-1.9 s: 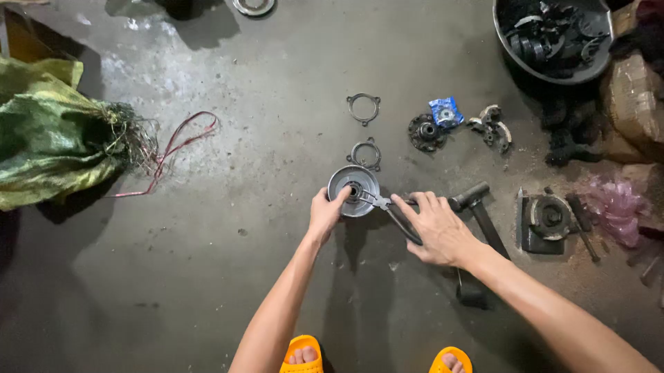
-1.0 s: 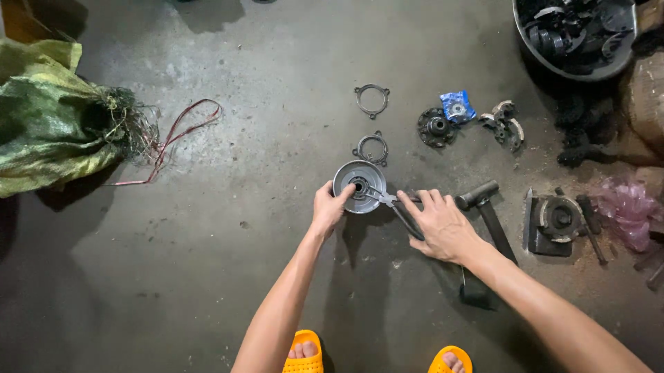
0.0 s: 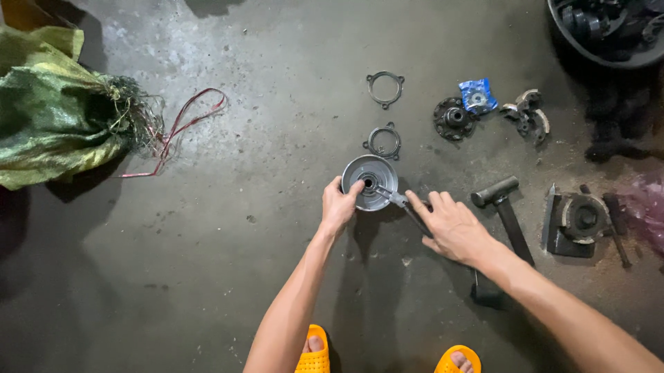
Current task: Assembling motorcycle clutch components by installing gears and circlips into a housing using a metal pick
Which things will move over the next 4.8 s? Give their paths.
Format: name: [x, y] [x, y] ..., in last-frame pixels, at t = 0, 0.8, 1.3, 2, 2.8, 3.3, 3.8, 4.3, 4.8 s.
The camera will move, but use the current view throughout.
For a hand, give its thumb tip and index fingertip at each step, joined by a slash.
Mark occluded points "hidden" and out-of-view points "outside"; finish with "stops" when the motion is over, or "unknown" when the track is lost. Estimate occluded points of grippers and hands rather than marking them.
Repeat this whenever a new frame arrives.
left hand: [366, 183]/[357, 187] [366, 182]/[358, 184] [363, 184]/[356, 185] [363, 181]/[355, 178] [362, 180]/[352, 178] [364, 180]/[352, 179] [364, 178]/[353, 175] stops
right hand: [428, 238]/[412, 190] [427, 226]/[411, 185] [423, 229]/[410, 186] [410, 243]/[412, 190] [398, 241]/[406, 190] [413, 233]/[411, 186] [415, 231]/[407, 187] stops

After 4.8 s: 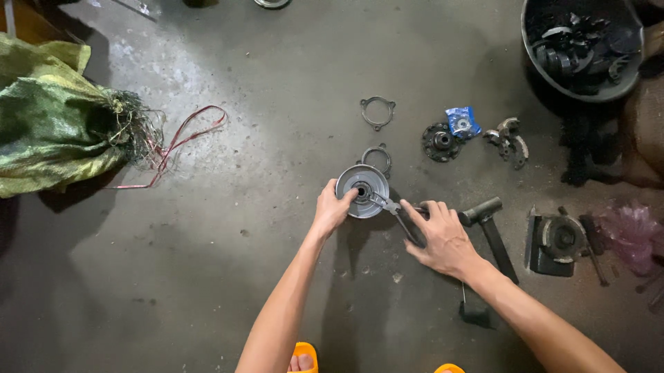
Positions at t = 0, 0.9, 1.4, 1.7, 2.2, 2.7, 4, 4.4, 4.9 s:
silver clutch drum housing: [362, 191] [362, 189] [361, 187] [360, 190] [359, 187] [359, 187] [354, 189] [360, 199] [329, 187]
black-handled circlip pliers: [394, 208] [392, 207] [389, 209] [391, 209] [390, 208] [392, 207] [406, 180] [415, 205] [415, 205]
left hand: [358, 193]/[348, 188] [357, 191]/[348, 184] [356, 190]/[348, 184] [360, 193]/[351, 185] [337, 182]/[328, 175] [350, 190]/[353, 189] [337, 197]/[331, 186] [348, 213]/[349, 213] [287, 253]/[296, 251]
right hand: [408, 242]/[404, 202] [407, 241]/[402, 202] [404, 243]/[399, 205] [408, 238]/[400, 203] [404, 237]/[396, 201] [401, 235]/[395, 200] [394, 209]/[395, 194] [385, 187]/[381, 197] [332, 178]/[341, 178]

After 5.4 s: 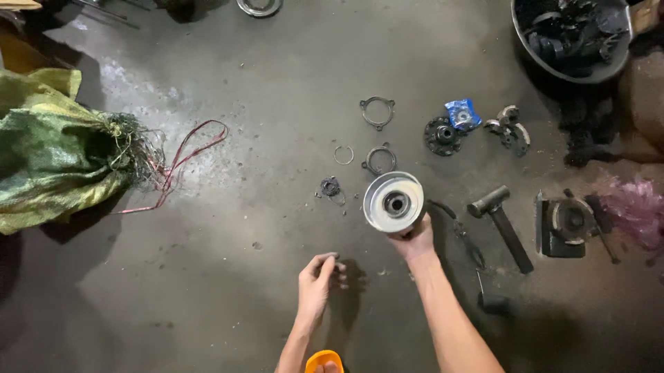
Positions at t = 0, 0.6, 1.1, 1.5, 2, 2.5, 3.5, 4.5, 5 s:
silver clutch drum housing: [394, 203] [376, 228] [371, 226] [374, 224] [349, 225] [346, 238] hidden hidden [264, 291]
dark green rag: hidden hidden hidden hidden hidden hidden outside outside [633, 102]
left hand: [330, 260]/[338, 256] [360, 240]/[360, 224] [352, 241]/[355, 230] [348, 233]/[353, 222] [324, 219]/[343, 223] [331, 219]/[349, 229] unknown
right hand: [413, 207]/[416, 212] [395, 217]/[389, 222] [411, 199]/[398, 213] [395, 222]/[391, 229] [373, 230]/[370, 251] [374, 250]/[361, 243] [641, 127]/[654, 110] outside outside

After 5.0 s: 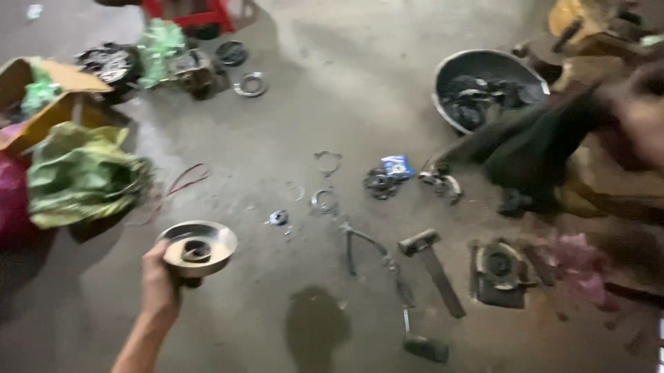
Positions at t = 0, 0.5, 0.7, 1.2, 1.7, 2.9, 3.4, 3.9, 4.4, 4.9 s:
silver clutch drum housing: [197, 249] [235, 231] [241, 234] [267, 247] [267, 229] [253, 222] [273, 231] [271, 227] [275, 241] [296, 241]
dark green rag: [534, 140] [359, 247] [344, 239] [275, 248] [290, 246] [350, 267] [334, 206] [350, 246] [288, 227] [321, 273]
left hand: [162, 242]/[183, 237] [202, 211]/[227, 217] [215, 215]/[236, 216] [252, 207]/[260, 229] [264, 219]/[265, 202] [220, 228]/[235, 216] [220, 230]/[261, 218] [237, 221]/[250, 198] [256, 204]/[280, 203] [300, 245]/[293, 212]
right hand: [590, 99]/[590, 98] [377, 226]/[384, 215] [376, 210]/[377, 196] [278, 245]/[266, 243] [283, 262]/[267, 242] [348, 242]/[349, 225] [321, 214]/[338, 188] [347, 220]/[357, 207] [297, 242]/[271, 228] [317, 263]/[304, 233]

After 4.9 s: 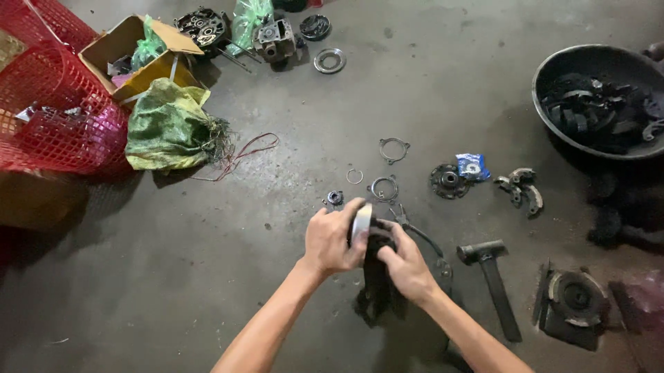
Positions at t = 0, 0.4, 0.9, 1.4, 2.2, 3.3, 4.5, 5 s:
silver clutch drum housing: [361, 230] [382, 222] [288, 238] [329, 241] [358, 220] [387, 219] stops
dark green rag: [380, 267] [421, 246] outside hidden hidden hidden hidden hidden
blue plastic parts packet: [472, 167] [472, 167] [472, 167] [472, 167] [472, 167] [496, 184] [323, 188] [316, 206]
left hand: [367, 236]/[365, 200] [374, 249]/[383, 209] [288, 222]/[293, 203] [291, 220]/[302, 213] [347, 216]/[356, 211] [352, 245]/[353, 242] [334, 189]/[336, 184] [327, 203]/[327, 197]
right hand: [379, 257]/[369, 223] [452, 234]/[451, 228] outside outside [363, 259]/[365, 197] [505, 185]/[522, 188] [346, 181]/[348, 186] [340, 187]/[341, 182]

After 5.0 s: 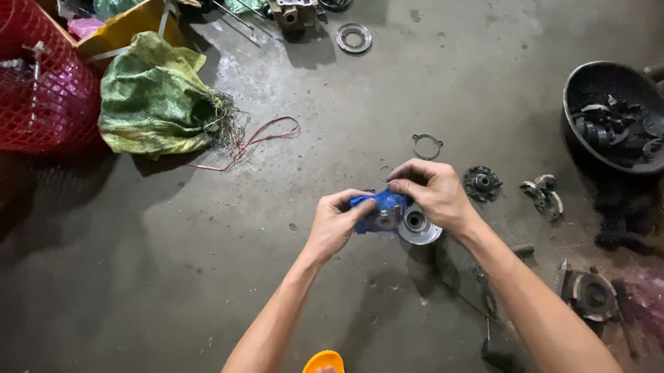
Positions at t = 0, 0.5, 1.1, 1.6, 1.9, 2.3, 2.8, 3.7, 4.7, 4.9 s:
blue plastic parts packet: [379, 210] [371, 204] [374, 220] [364, 218] [370, 200] [368, 197] [369, 208] [341, 214] [328, 215] [309, 209]
left hand: [375, 202]/[372, 195] [356, 186]/[359, 198] [374, 212]/[372, 220] [361, 214]/[359, 225] [349, 202]/[343, 194] [363, 202]/[364, 203] [362, 215]/[363, 211] [323, 210]/[333, 212] [314, 228]/[319, 219] [297, 224]/[301, 215]
right hand: [391, 184]/[390, 178] [383, 199]/[385, 191] [377, 208]/[381, 205] [366, 209]/[365, 208] [365, 210]/[370, 206] [365, 214]/[370, 212] [371, 215]/[369, 212] [354, 212]/[349, 210] [348, 258]/[349, 241] [350, 256]/[350, 243]

